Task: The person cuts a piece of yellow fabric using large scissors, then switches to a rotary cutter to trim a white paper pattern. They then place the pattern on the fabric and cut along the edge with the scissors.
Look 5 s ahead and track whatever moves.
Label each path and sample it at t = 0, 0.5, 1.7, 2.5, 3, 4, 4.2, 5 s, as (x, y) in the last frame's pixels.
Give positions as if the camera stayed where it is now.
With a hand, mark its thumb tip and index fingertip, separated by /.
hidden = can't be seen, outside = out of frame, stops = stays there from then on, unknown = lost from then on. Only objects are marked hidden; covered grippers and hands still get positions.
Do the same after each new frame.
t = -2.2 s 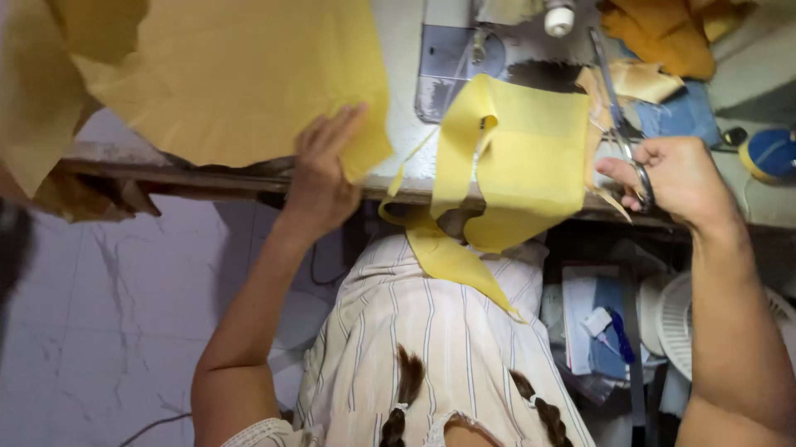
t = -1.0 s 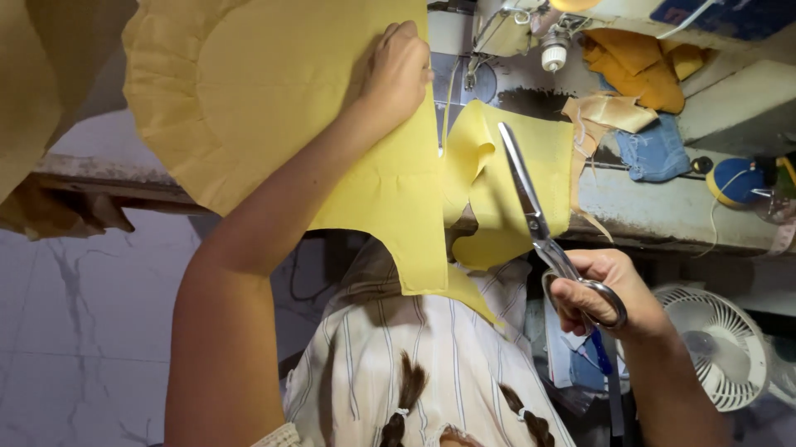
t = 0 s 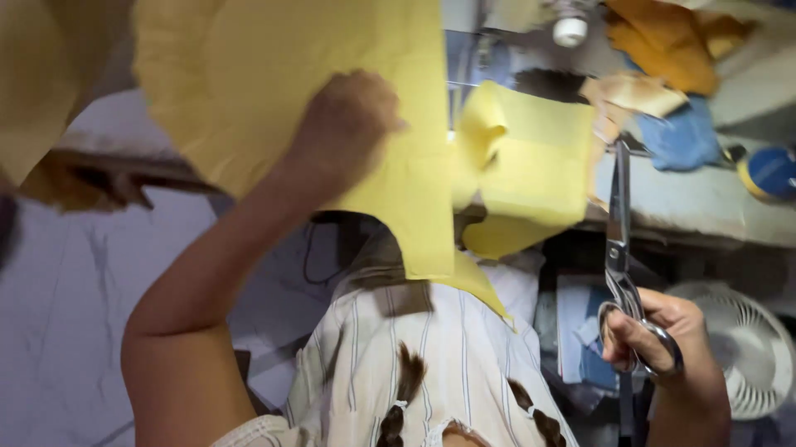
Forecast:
large metal scissors: (619, 267) (454, 202) (344, 82) (334, 90) (338, 92) (332, 100) (327, 98) (310, 56)
large rounded yellow fabric panel: (305, 87) (353, 110) (358, 98) (352, 99) (357, 99) (348, 96) stops
left hand: (397, 125)/(384, 130) (327, 153)/(301, 123) (257, 7)/(256, 9) (243, 11)/(249, 9) outside (240, 15)/(244, 16) (236, 18)/(241, 16) (200, 7)/outside
right hand: (611, 314)/(613, 343) (462, 243)/(487, 266) (367, 58)/(379, 107) (356, 73)/(376, 118) (356, 81)/(376, 122) (359, 85)/(380, 127) (351, 83)/(373, 125) (327, 38)/(354, 89)

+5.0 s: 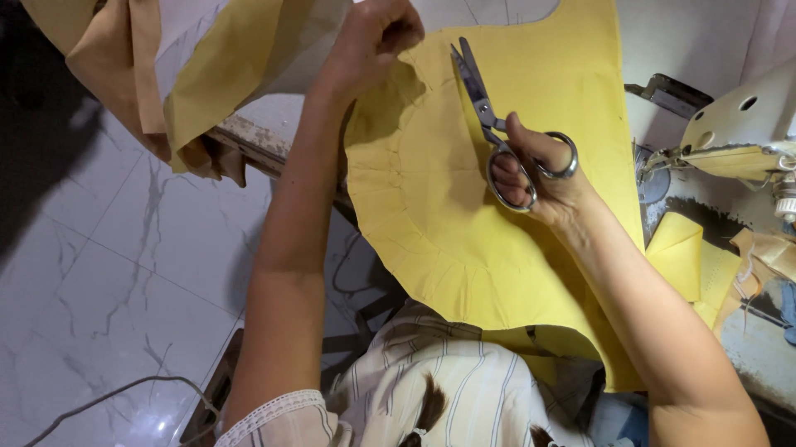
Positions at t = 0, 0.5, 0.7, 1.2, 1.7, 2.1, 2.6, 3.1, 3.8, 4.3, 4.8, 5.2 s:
large metal scissors: (489, 124) (489, 179) (473, 177) (475, 177) (481, 201) (465, 199) (459, 173) (437, 145) (506, 219) (454, 197) (496, 215) (488, 227)
large rounded yellow fabric panel: (504, 171) (507, 173) (505, 173) (505, 172) (512, 176) (511, 177) (508, 179) (511, 175) (514, 171) (517, 168) stops
left hand: (396, 41)/(414, 42) (404, 78)/(415, 79) (394, 70)/(413, 75) (390, 76)/(399, 84) (397, 106)/(399, 109) (387, 103)/(395, 111) (376, 84)/(385, 86) (360, 91)/(382, 82) (381, 125)/(388, 136) (359, 119)/(374, 123) (420, 189)/(398, 146) (397, 161)/(394, 170)
right hand: (514, 116)/(518, 168) (532, 177)/(524, 220) (514, 171)/(501, 208) (505, 177)/(515, 220) (515, 205)/(527, 241) (501, 195)/(475, 215) (491, 170)/(472, 197) (460, 133)/(465, 169) (536, 233)/(554, 271) (484, 193)/(499, 237) (529, 223)/(540, 263) (516, 235)/(535, 280)

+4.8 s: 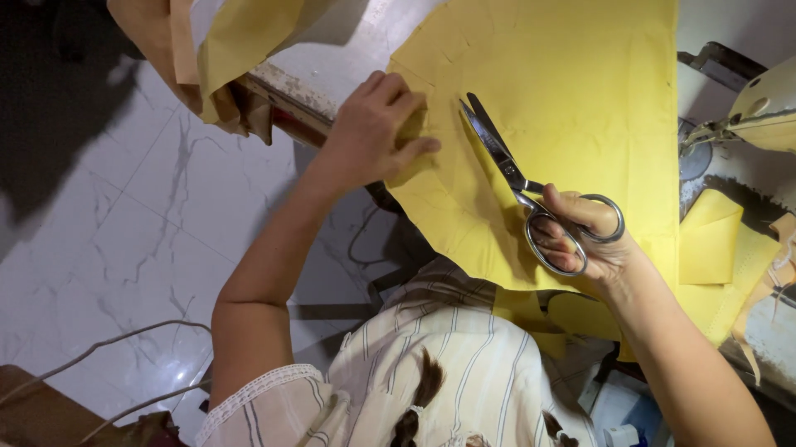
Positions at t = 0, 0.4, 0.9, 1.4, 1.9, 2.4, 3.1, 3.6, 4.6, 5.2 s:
large metal scissors: (516, 180) (507, 191) (482, 180) (500, 230) (484, 216) (504, 247) (502, 223) (500, 155) (493, 202) (512, 223)
large rounded yellow fabric panel: (547, 130) (546, 129) (550, 135) (544, 140) (543, 136) (545, 135) (537, 136) (549, 108) (546, 103) (540, 107)
left hand: (440, 148)/(422, 102) (420, 118)/(416, 126) (414, 110)/(410, 126) (414, 112)/(412, 128) (415, 118)/(411, 137) (414, 123)/(415, 138) (313, 101)/(316, 112) (414, 118)/(421, 116) (413, 121)/(415, 133) (407, 126)/(413, 135)
right hand: (549, 191)/(556, 232) (534, 201)/(550, 248) (509, 178)/(526, 225) (536, 240)/(549, 283) (512, 223)/(530, 263) (543, 260)/(553, 302) (529, 236)/(545, 276) (522, 152)/(527, 195) (518, 212)/(535, 253) (539, 237)/(553, 286)

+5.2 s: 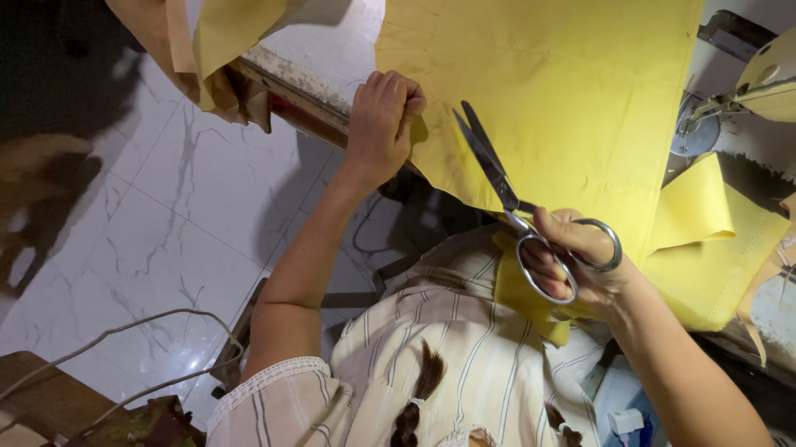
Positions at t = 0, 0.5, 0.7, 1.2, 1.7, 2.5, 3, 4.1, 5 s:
large metal scissors: (510, 201) (503, 208) (540, 217) (531, 244) (510, 233) (490, 265) (486, 263) (530, 256) (510, 285)
large rounded yellow fabric panel: (541, 81) (542, 80) (541, 82) (541, 96) (542, 98) (557, 116) (553, 114) (555, 107) (552, 113)
left hand: (403, 104)/(409, 113) (411, 93)/(409, 110) (439, 133)/(432, 132) (441, 133)/(440, 149) (448, 132)/(439, 148) (442, 131)/(446, 146) (441, 133)/(446, 146) (473, 156)/(471, 172) (460, 151)/(462, 166)
right hand: (537, 215)/(552, 264) (520, 220)/(547, 265) (563, 237)/(588, 281) (556, 262)/(566, 310) (530, 246)/(542, 293) (526, 278)/(535, 329) (515, 272)/(525, 325) (557, 271)/(555, 324) (546, 302)/(547, 351)

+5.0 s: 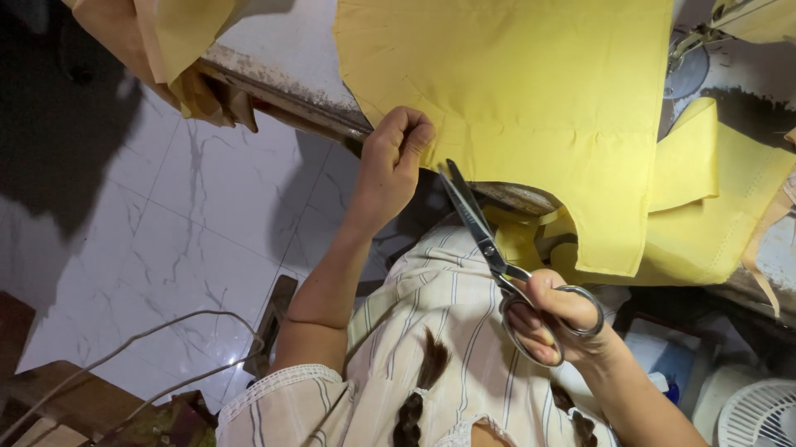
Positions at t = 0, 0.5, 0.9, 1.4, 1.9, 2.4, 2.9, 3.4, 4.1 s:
large metal scissors: (495, 261) (495, 265) (721, 368) (787, 436) (748, 403) (737, 382) (725, 374) (728, 379) (704, 365)
large rounded yellow fabric panel: (516, 75) (512, 83) (512, 83) (512, 83) (512, 83) (505, 87) (311, 55) hidden hidden
yellow fabric offcut: (706, 192) (706, 192) (706, 192) (706, 192) (706, 192) (706, 192) (706, 192) (706, 192) (659, 224)
white rounded pattern piece: hidden hidden hidden hidden hidden hidden hidden (396, 92) (415, 84)
left hand: (424, 127)/(429, 143) (416, 125)/(422, 136) (601, 239)/(584, 259) (642, 308)/(644, 312) (532, 299)/(535, 305) (430, 143)/(425, 171) (523, 45)/(491, 43) (541, 112)/(549, 68) (491, 247)/(516, 241)
right hand: (532, 275)/(538, 324) (524, 294)/(541, 337) (721, 437)/(695, 446) outside outside (733, 431)/outside (726, 427)/outside (727, 434)/outside (700, 419)/(679, 443)

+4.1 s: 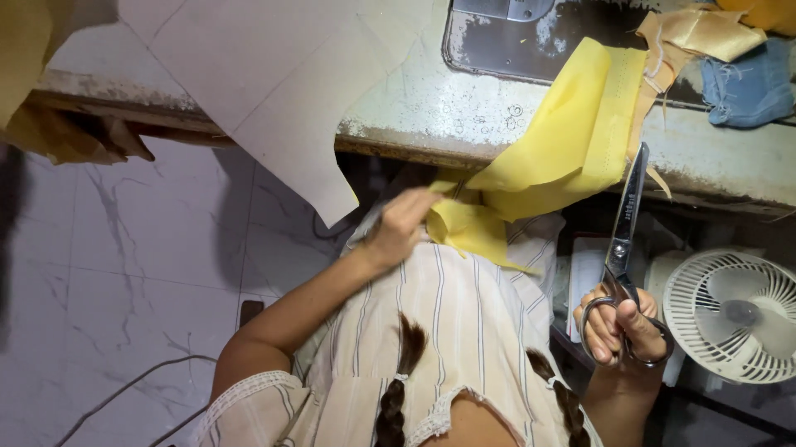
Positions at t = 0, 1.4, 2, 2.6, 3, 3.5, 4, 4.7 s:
large metal scissors: (618, 258) (617, 270) (555, 244) (464, 255) (392, 227) (385, 217) (387, 213) (480, 222)
yellow fabric offcut: (560, 143) (507, 223) stops
white rounded pattern piece: (280, 68) (280, 68) (329, 58) (319, 70) (322, 67) (330, 64) (331, 63) (325, 67)
left hand: (422, 209)/(441, 196) (411, 222)/(435, 236) (300, 115)/(289, 87) (313, 116)/(326, 140) (329, 114)/(322, 121) (330, 113)/(322, 122) (330, 114)/(321, 126) (358, 111)/(363, 126)
right hand: (624, 306)/(616, 334) (620, 323)/(609, 346) (563, 294)/(572, 317) (466, 295)/(497, 320) (423, 253)/(443, 281) (414, 244)/(429, 275) (415, 241)/(428, 273) (497, 253)/(508, 289)

